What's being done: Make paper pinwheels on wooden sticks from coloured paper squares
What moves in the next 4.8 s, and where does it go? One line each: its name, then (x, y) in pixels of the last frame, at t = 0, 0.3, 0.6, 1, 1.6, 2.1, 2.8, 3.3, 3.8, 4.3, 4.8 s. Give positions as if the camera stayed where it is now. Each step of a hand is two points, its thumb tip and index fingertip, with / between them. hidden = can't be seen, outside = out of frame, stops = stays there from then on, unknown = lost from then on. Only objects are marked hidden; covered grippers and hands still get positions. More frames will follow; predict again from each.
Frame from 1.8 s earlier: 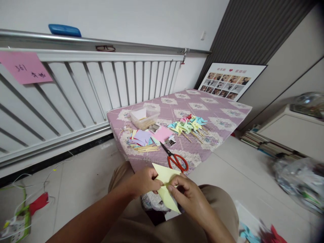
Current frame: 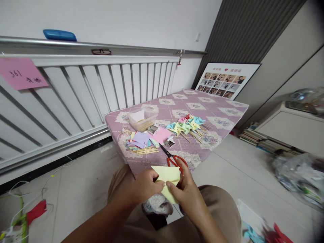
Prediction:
yellow paper pinwheel: (167, 181) (168, 181) (169, 180) (171, 175) (170, 175) (165, 175) (162, 185) (163, 185) (163, 184) stops
left hand: (162, 184)/(163, 186) (163, 185)/(166, 186) (165, 177)/(167, 180) (165, 182)/(167, 178) (170, 176)/(168, 176) (164, 173)/(164, 173) (160, 184)/(161, 184) (161, 185)/(162, 185) (162, 186)/(163, 185) (163, 185)/(162, 184) (163, 183)/(165, 182)
right hand: (167, 179)/(176, 159) (168, 181)/(175, 159) (169, 179)/(177, 160) (171, 173)/(181, 163) (170, 174)/(181, 166) (178, 175)/(180, 167) (171, 191)/(167, 191) (166, 184)/(168, 194) (166, 184)/(170, 193) (166, 181)/(169, 191) (167, 181)/(171, 188)

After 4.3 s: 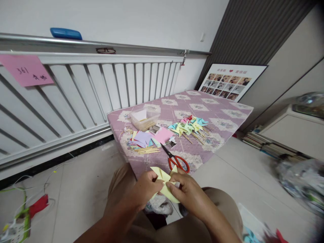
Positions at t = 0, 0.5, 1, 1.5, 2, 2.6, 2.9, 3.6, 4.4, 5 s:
yellow paper pinwheel: (165, 183) (165, 182) (165, 179) (165, 180) (164, 176) (160, 154) stops
left hand: (164, 184)/(163, 183) (164, 183)/(166, 182) (164, 181)/(163, 181) (165, 184)/(167, 181) (164, 176)/(165, 176) (158, 155)/(157, 157) stops
right hand: (167, 181)/(170, 191) (168, 180)/(173, 188) (167, 179)/(170, 156) (167, 180)/(169, 156) (166, 175)/(168, 155) (177, 146)/(176, 148) (171, 144)/(173, 142) stops

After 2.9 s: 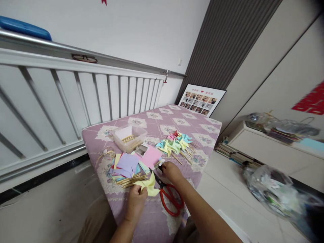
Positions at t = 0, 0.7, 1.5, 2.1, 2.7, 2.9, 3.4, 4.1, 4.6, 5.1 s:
yellow paper pinwheel: (149, 186) (147, 185) (148, 185) (148, 186) (142, 181) (141, 183) (138, 189) (140, 195) (147, 214) (154, 224)
small metal pin: hidden hidden hidden hidden hidden hidden hidden (158, 215) (162, 225) hidden
left hand: (146, 188)/(147, 191) (146, 187)/(145, 191) (146, 187)/(146, 192) (146, 187)/(146, 192) (142, 183)/(143, 181) (140, 183)/(141, 181) (138, 189)/(138, 188) (139, 194)/(139, 196) (148, 212)/(147, 210) (153, 226)/(155, 224)
right hand: (160, 168)/(161, 165) (159, 169)/(160, 166) (159, 170)/(160, 166) (158, 168)/(159, 165) (161, 186)/(159, 189) (156, 204)/(154, 207) (158, 205)/(153, 206) (159, 212)/(161, 219) (160, 223)/(163, 230) (163, 239)/outside

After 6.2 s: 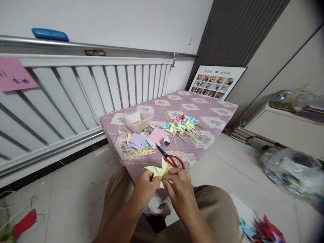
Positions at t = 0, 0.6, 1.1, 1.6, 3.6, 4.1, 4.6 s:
yellow paper pinwheel: (160, 173) (162, 175) (163, 177) (166, 181) hidden hidden (162, 173)
right hand: (166, 178)/(164, 180) (166, 180)/(164, 184) (166, 180)/(173, 183) (165, 183)/(162, 179) unknown

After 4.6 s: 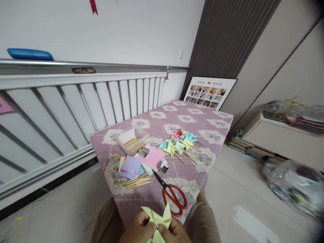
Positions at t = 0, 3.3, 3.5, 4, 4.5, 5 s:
yellow paper pinwheel: (157, 223) (146, 227) (146, 228) outside outside outside
wooden stick: hidden (164, 221) outside outside outside outside
left hand: (157, 224)/(158, 221) (142, 219)/(145, 216) (145, 220)/(148, 216) outside/(150, 241) outside/(148, 239) outside/(147, 235)

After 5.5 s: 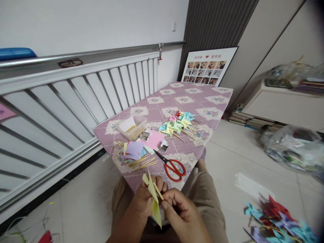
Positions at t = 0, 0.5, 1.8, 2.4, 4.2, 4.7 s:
yellow paper pinwheel: (153, 194) (153, 195) (152, 196) (162, 188) (179, 128) (177, 128)
wooden stick: (163, 198) (163, 199) (161, 199) hidden (190, 141) (186, 139)
left hand: (155, 193)/(151, 191) (154, 193)/(151, 192) (156, 186)/(151, 193) (160, 182)/(158, 182) unknown
right hand: (162, 200)/(164, 209) (163, 201)/(165, 210) (162, 200)/(163, 209) (165, 198)/(165, 205) (194, 144)/(194, 149) (186, 140)/(186, 143)

